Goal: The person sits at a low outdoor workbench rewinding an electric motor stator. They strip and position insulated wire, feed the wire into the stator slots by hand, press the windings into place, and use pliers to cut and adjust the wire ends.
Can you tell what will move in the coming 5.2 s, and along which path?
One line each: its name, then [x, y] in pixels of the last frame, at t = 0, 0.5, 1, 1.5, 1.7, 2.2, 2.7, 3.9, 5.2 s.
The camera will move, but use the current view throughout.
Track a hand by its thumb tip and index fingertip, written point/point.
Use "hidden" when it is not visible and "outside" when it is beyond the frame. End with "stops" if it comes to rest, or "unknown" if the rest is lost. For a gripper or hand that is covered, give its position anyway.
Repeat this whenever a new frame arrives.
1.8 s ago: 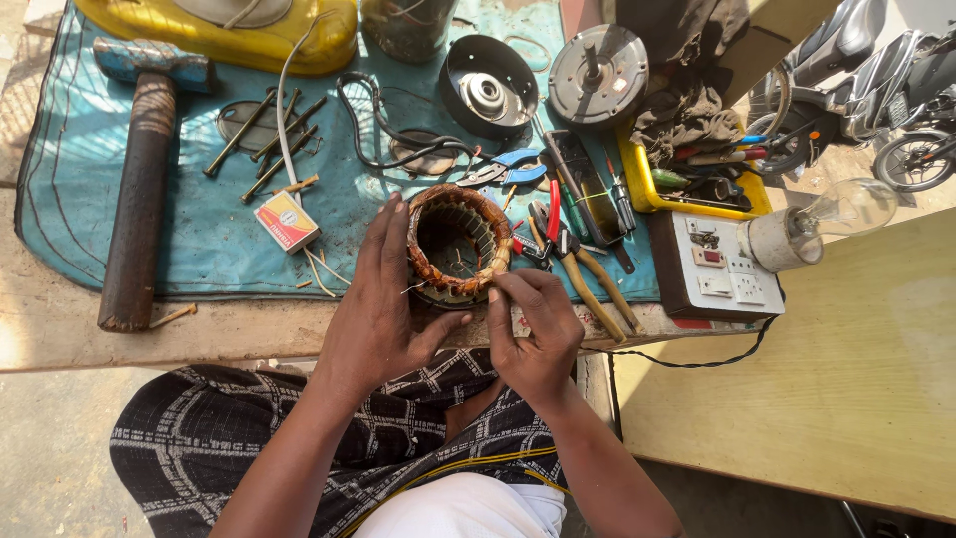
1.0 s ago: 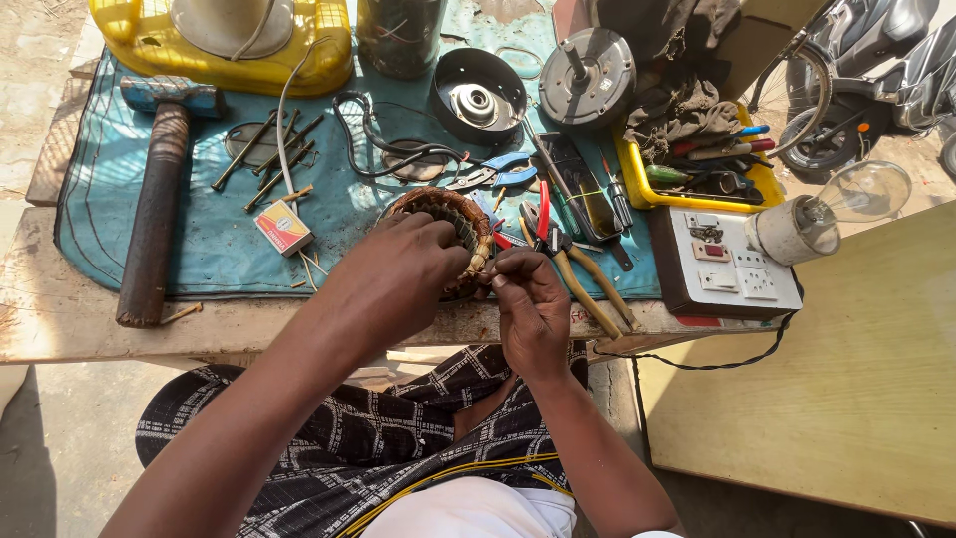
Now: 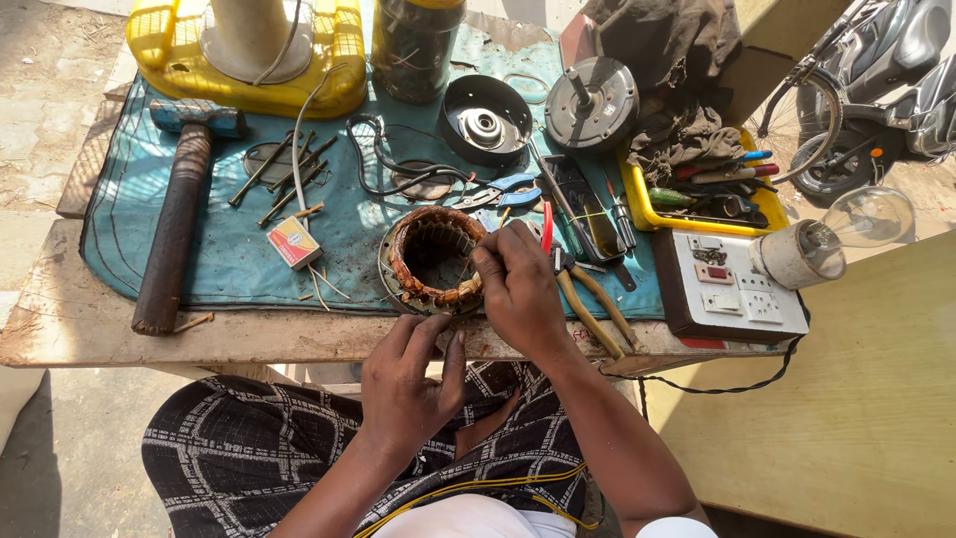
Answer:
thin tan binding string: [481, 262] [502, 307] [481, 321] [477, 312] [476, 308] [482, 291] [481, 303] hidden [480, 285]
left hand: [458, 338]/[450, 317] [474, 325]/[505, 282] [481, 465]/[491, 446] [461, 329]/[468, 284] [443, 319]/[472, 274] [441, 321]/[462, 279] [457, 309]/[461, 280] [463, 293]/[466, 281] [483, 277]/[480, 256]
right hand: [481, 249]/[483, 256] [543, 326]/[530, 309] [489, 329]/[494, 320] [470, 309]/[479, 299] [482, 304]/[485, 299] [493, 295]/[496, 290] [487, 306]/[489, 301] [478, 289]/[497, 271] [479, 303]/[481, 293]

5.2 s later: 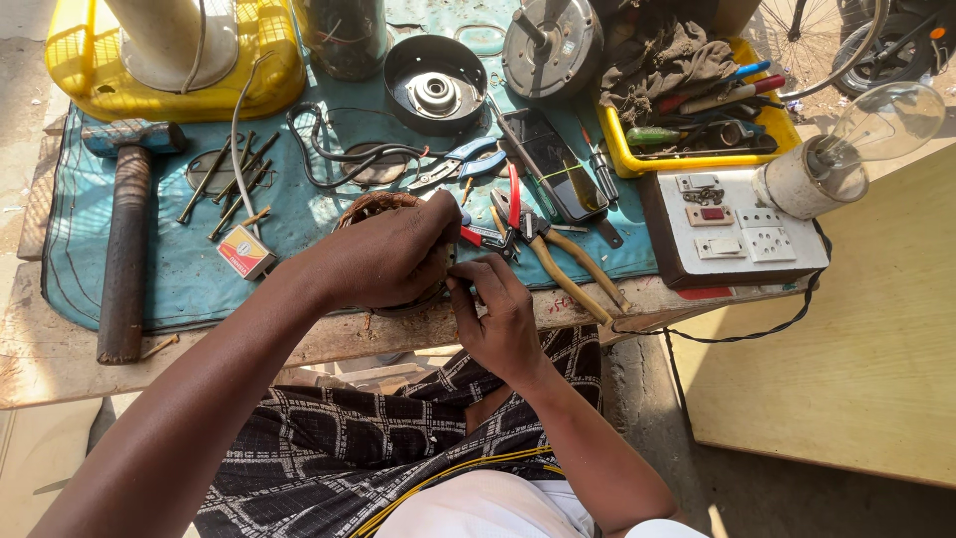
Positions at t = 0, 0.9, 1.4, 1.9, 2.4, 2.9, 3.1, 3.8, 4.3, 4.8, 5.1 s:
thin tan binding string: [451, 263] [443, 292] [440, 271] [437, 272] [435, 258] [434, 277] [439, 265] hidden hidden hidden hidden
left hand: [450, 255]/[445, 232] [426, 304]/[413, 278] [412, 289]/[412, 265] [416, 289]/[414, 260] [417, 285]/[415, 261] [425, 286]/[415, 258] [424, 286]/[416, 256] [427, 283]/[419, 255] [434, 266]/[428, 247] [441, 290]/[445, 256] [446, 291]/[438, 262]
right hand: [455, 281]/[455, 270] [446, 279]/[448, 275] [455, 261]/[457, 265] [441, 280]/[441, 266] [443, 248]/[446, 243] [440, 278]/[451, 259] [439, 273]/[449, 260] [441, 252]/[455, 238] [442, 248]/[459, 228] [447, 231]/[437, 218] [447, 224]/[439, 216]

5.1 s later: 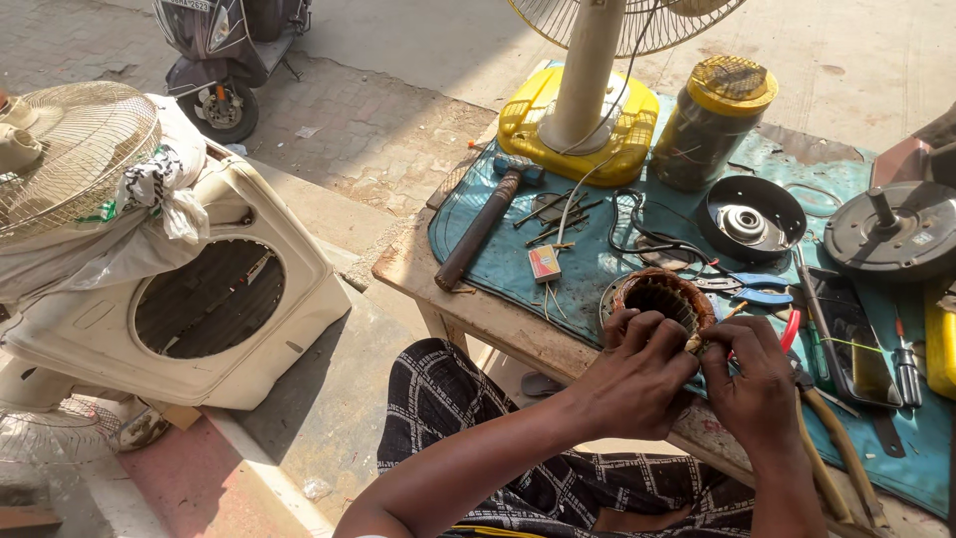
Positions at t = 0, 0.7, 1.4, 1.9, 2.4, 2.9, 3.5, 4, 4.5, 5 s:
thin tan binding string: hidden hidden hidden hidden [681, 373] [689, 378] [696, 383] [731, 365] [713, 353] [723, 369]
left hand: [678, 395]/[687, 366] [677, 394]/[692, 380] [681, 424]/[697, 388] [689, 341]/[692, 332] [679, 337]/[672, 326] [668, 343]/[682, 335] [664, 345]/[676, 339] [670, 343]/[669, 334] [680, 357]/[693, 339] [668, 342]/[681, 333]
right hand: [711, 340]/[709, 330] [713, 338]/[712, 329] [717, 353]/[713, 351] [716, 347]/[713, 339] [672, 381]/[698, 370] [679, 375]/[692, 367] [728, 377]/[715, 381] [772, 367]/[749, 359] [709, 365]/[727, 351] [726, 377]/[746, 371]

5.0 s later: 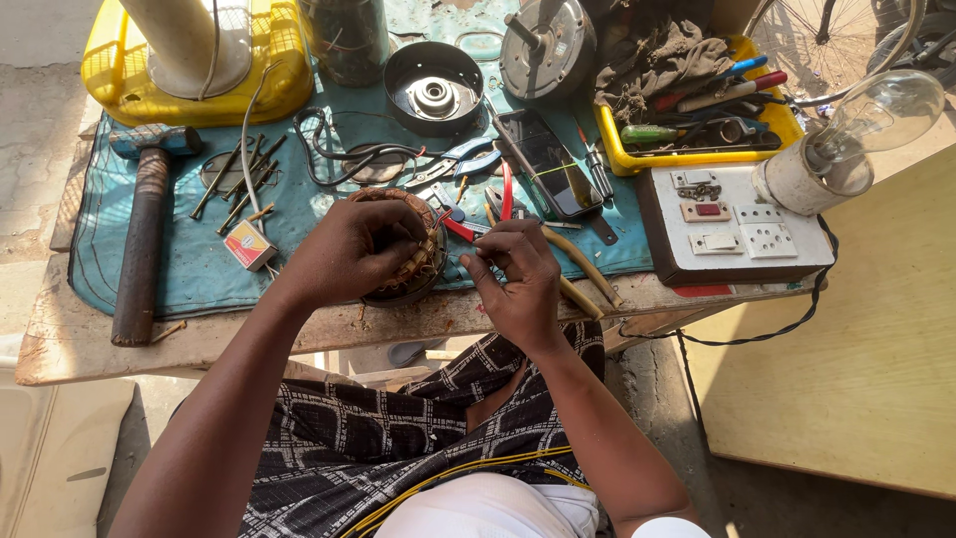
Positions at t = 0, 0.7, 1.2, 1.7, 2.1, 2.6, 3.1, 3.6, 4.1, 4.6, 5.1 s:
thin tan binding string: [462, 251] hidden hidden hidden hidden hidden hidden hidden hidden [440, 248] hidden
left hand: [408, 253]/[417, 237] [406, 259]/[412, 235] [398, 259]/[413, 232] [407, 252]/[416, 232] [402, 254]/[413, 238] [406, 257]/[417, 230] [408, 258]/[416, 233] [412, 260]/[424, 229] [415, 231]/[419, 218] [403, 184]/[410, 207] [415, 203]/[396, 197]
right hand: [468, 255]/[478, 242] [448, 255]/[447, 244] [448, 257]/[449, 246] [431, 277]/[428, 263] [445, 287]/[455, 282] [440, 280]/[445, 262] [447, 265]/[449, 255] [442, 271]/[446, 258] [439, 270]/[446, 238] [454, 266]/[451, 248] [454, 267]/[451, 246]

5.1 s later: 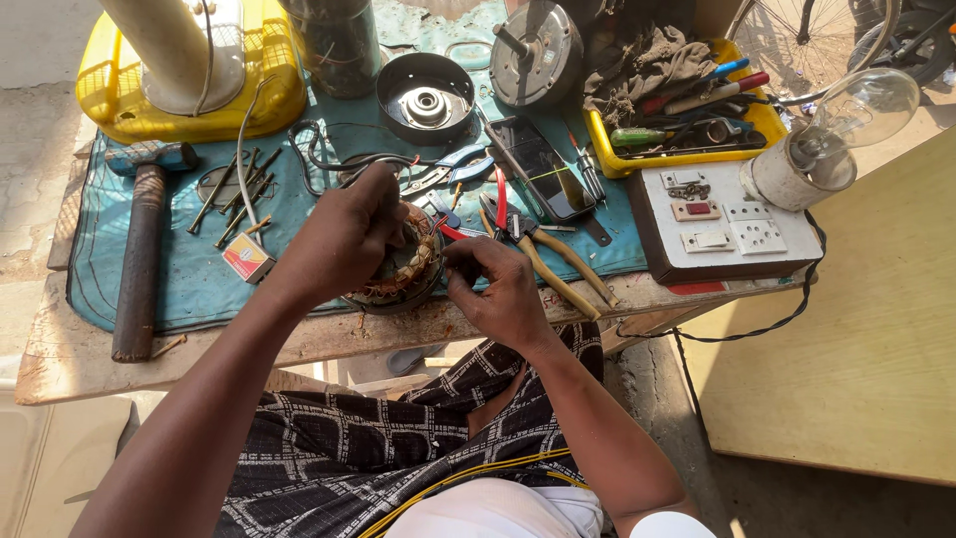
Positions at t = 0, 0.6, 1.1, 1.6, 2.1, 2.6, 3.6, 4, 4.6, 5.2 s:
copper-wound motor stator: [388, 256] [388, 256] [388, 256] [388, 256] [376, 250] [374, 247] [371, 247] [371, 247] [372, 246] [376, 239]
thin tan binding string: hidden hidden [429, 266] [428, 266] [430, 268] [432, 271] [424, 291] [434, 335] [457, 294] [438, 306]
left hand: [410, 212]/[391, 207] [393, 226]/[403, 214] [468, 315]/[450, 284] [427, 299]/[403, 271] [426, 292]/[407, 254] [415, 310]/[401, 267] [407, 315]/[413, 296] [439, 309]/[430, 299] [406, 289]/[397, 265] [388, 283]/[386, 255]
right hand: [450, 274]/[447, 253] [447, 270]/[437, 257] [448, 254]/[434, 267] [437, 262]/[439, 265] [431, 268]/[436, 253] [441, 266]/[441, 258] [445, 285]/[438, 280] [426, 302]/[425, 271] [432, 276]/[431, 268] [422, 292]/[423, 280]

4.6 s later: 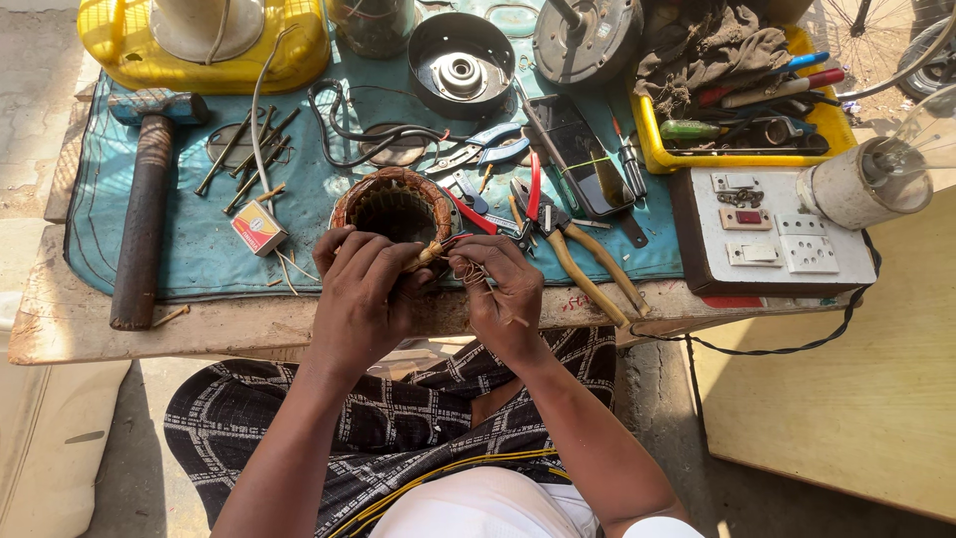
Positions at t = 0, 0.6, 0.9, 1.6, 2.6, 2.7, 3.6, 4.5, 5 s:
thin tan binding string: [478, 281] [457, 292] [449, 311] [424, 309] [422, 318] [425, 318] [473, 330] [477, 328] [482, 333]
red-handled wire cutters: [518, 214] [518, 214] [518, 214] [514, 225] [482, 318] [486, 325] [500, 301] [485, 302] [504, 298]
left hand: [425, 271]/[418, 245] [407, 264]/[408, 234] [434, 286]/[431, 261] [430, 290]/[427, 283] [443, 291]/[441, 289] [448, 294]/[443, 288] [471, 320]/[472, 291] [472, 323]/[477, 290] [479, 319]/[480, 293]
right hand: [453, 260]/[453, 251] [441, 276]/[444, 263] [442, 298]/[440, 274] [557, 210]/[525, 204] [487, 345]/[475, 332] [490, 357]/[477, 343] [533, 319]/[514, 248] [509, 322]/[519, 272] [518, 307]/[528, 275]

